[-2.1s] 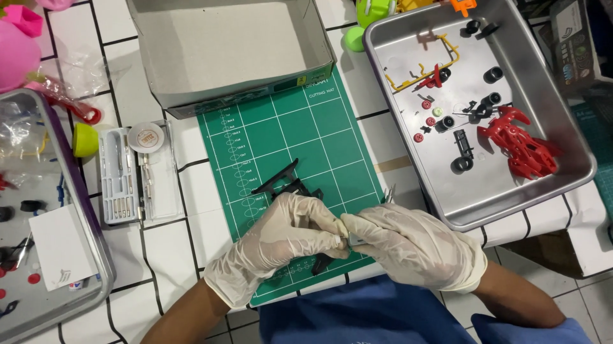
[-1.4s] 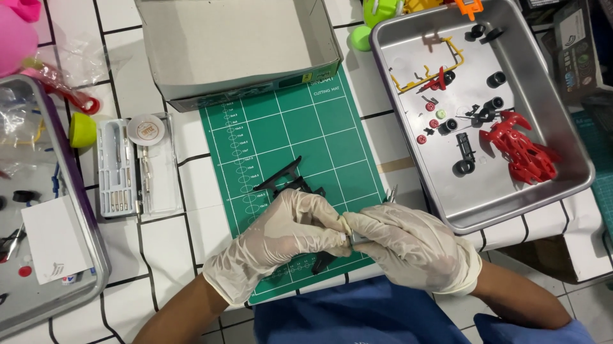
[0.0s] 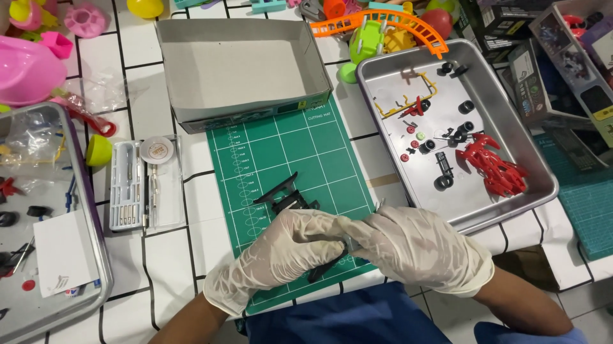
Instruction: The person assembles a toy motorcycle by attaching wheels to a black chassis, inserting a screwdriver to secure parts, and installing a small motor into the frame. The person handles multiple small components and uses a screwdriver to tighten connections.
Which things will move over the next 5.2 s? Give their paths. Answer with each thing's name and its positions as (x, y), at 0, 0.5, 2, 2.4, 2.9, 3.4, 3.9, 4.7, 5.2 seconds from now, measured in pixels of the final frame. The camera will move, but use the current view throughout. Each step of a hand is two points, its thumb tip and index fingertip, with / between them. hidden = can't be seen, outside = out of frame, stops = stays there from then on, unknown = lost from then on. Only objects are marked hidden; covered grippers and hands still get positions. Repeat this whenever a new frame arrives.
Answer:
black toy chassis: (294, 204) (294, 204) (294, 204) (306, 224) (302, 227) (306, 228) (306, 233) (297, 231) (295, 230)
small silver motor: (351, 244) (349, 248) hidden (355, 216) (339, 205) (343, 206) (341, 208) (327, 206) (323, 204)
left hand: (345, 248)/(362, 232) (348, 256)/(364, 235) (353, 249)/(359, 223) (292, 234)/(292, 198) (273, 225)/(258, 186) (269, 219)/(263, 193) (263, 216)/(254, 201) (274, 191)/(276, 168) (275, 190)/(276, 174)
right hand: (352, 246)/(353, 219) (368, 238)/(346, 223) (367, 238)/(359, 218) (358, 224)/(348, 197) (344, 213)/(331, 186) (345, 219)/(336, 194) (351, 216)/(337, 202) (329, 206)/(319, 194) (322, 210)/(319, 192)

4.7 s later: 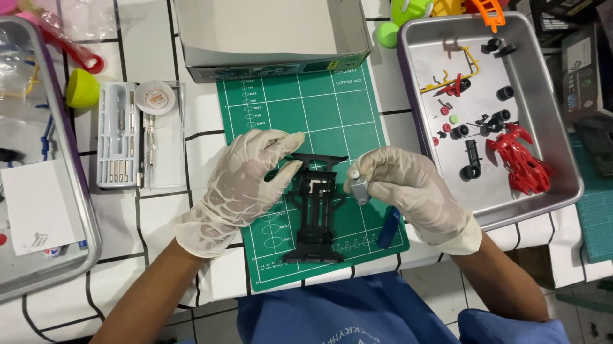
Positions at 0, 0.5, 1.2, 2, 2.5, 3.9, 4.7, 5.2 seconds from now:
small silver motor: (359, 188) (354, 185) (319, 185) (317, 185) (316, 186) (315, 188) (327, 185) (326, 190)
left hand: (295, 164)/(301, 138) (296, 162)/(301, 144) (291, 159)/(300, 145) (302, 158)/(293, 155) (306, 164)/(297, 160) (307, 188)/(302, 152) (316, 189)/(318, 174) (321, 182)/(318, 170)
right hand: (362, 189)/(352, 173) (354, 192)/(351, 171) (323, 191)/(315, 178) (320, 192)/(317, 183) (321, 193)/(318, 185) (322, 198)/(316, 192) (341, 191)/(339, 179) (348, 210)/(333, 202)

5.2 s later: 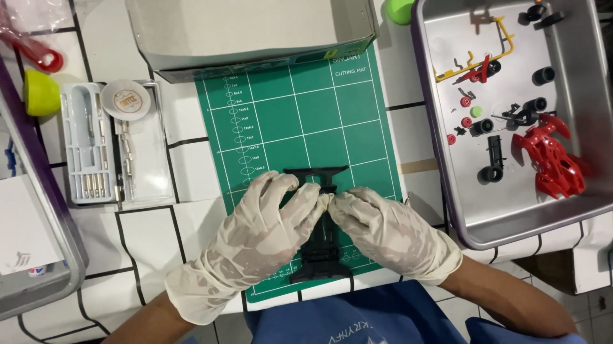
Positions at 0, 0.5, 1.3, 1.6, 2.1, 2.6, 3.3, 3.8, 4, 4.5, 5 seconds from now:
left hand: (316, 201)/(313, 188) (326, 202)/(326, 214) (335, 207)/(328, 167) (334, 207)/(329, 166) (321, 198)/(326, 154) (297, 197)/(312, 161) (294, 200)/(297, 190) (297, 207)/(305, 207) (300, 210)/(301, 208) (307, 210)/(304, 198) (305, 204)/(304, 197)
right hand: (351, 217)/(334, 209) (387, 210)/(371, 197) (392, 217)/(379, 196) (393, 212)/(381, 195) (379, 219)/(358, 215) (363, 222)/(321, 206) (398, 217)/(368, 206) (333, 214)/(325, 194) (333, 215)/(327, 192) (334, 213)/(329, 189) (327, 210)/(326, 187)

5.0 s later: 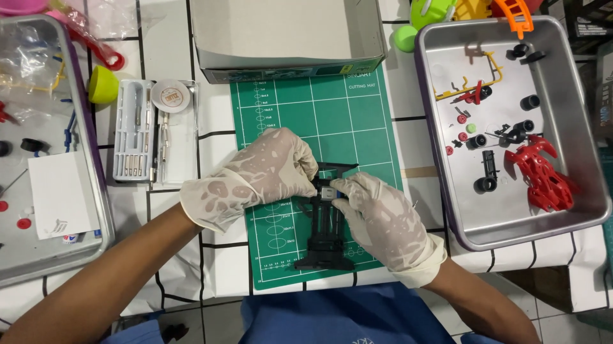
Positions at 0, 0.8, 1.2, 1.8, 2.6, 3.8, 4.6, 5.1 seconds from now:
small light green gear: (471, 128) (471, 128) (471, 128) (471, 128) (471, 128) hidden (316, 189) (319, 189)
left hand: (313, 193)/(313, 186) (297, 180)/(303, 144) (316, 187)/(331, 134) (303, 177)/(318, 136) (306, 176)/(320, 137) (320, 181)/(323, 165) (292, 189)/(298, 173) (312, 189)/(325, 181)
right hand: (332, 204)/(332, 183) (479, 197)/(475, 181) (517, 172)/(515, 143) (511, 157)/(507, 133) (532, 142)/(517, 130) (370, 181)/(361, 148) (340, 172)/(325, 146) (507, 155)/(499, 136)

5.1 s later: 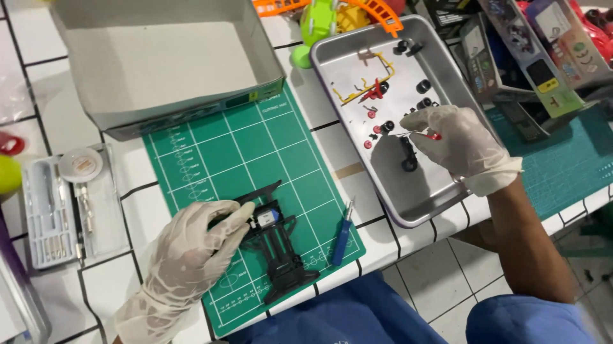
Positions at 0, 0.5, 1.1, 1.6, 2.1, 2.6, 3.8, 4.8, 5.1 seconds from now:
thin metal axle: (398, 135) hidden hidden (291, 203) (269, 209) (272, 210) (275, 217) (282, 223) (279, 218)
left hand: (242, 218)/(243, 208) (229, 208)/(228, 192) (251, 220)/(243, 187) (246, 218)/(247, 189) (243, 217)/(238, 226) (244, 218)/(249, 188) (248, 217)/(251, 184) (249, 210)/(245, 188) (249, 213)/(248, 190)
right hand: (412, 137)/(401, 123) (418, 130)/(410, 123) (302, 204)/(291, 189) (300, 200)/(293, 188) (287, 213)/(285, 198) (294, 207)/(289, 198) (312, 206)/(288, 204) (317, 223)/(302, 213) (313, 214)/(293, 205)

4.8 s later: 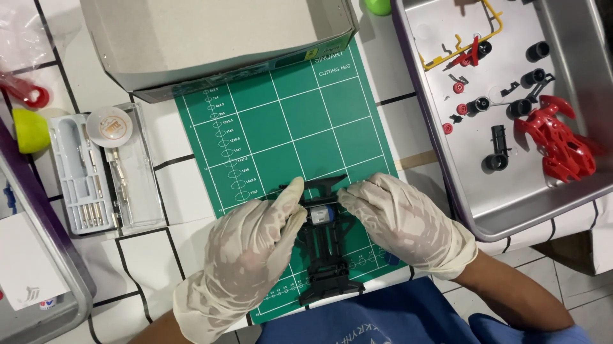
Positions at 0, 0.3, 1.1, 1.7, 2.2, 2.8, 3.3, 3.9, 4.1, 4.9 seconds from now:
small light green gear: hidden hidden (303, 204) (304, 208) (300, 209) (302, 210) (302, 215) stops
left hand: (297, 202)/(298, 182) (297, 204)/(301, 186) (300, 208)/(298, 184) (302, 210)/(298, 191) (300, 216)/(294, 185) (299, 217)/(298, 187) (300, 222)/(296, 191) (301, 230)/(294, 199) (302, 228)/(297, 200) (304, 222)/(299, 196)
right hand: (364, 209)/(348, 197) (363, 203)/(342, 191) (361, 198)/(346, 194) (381, 207)/(370, 189) (360, 204)/(353, 190) (368, 212)/(350, 191) (376, 215)/(366, 187) (365, 213)/(353, 191) (365, 216)/(348, 195) (369, 219)/(357, 193)

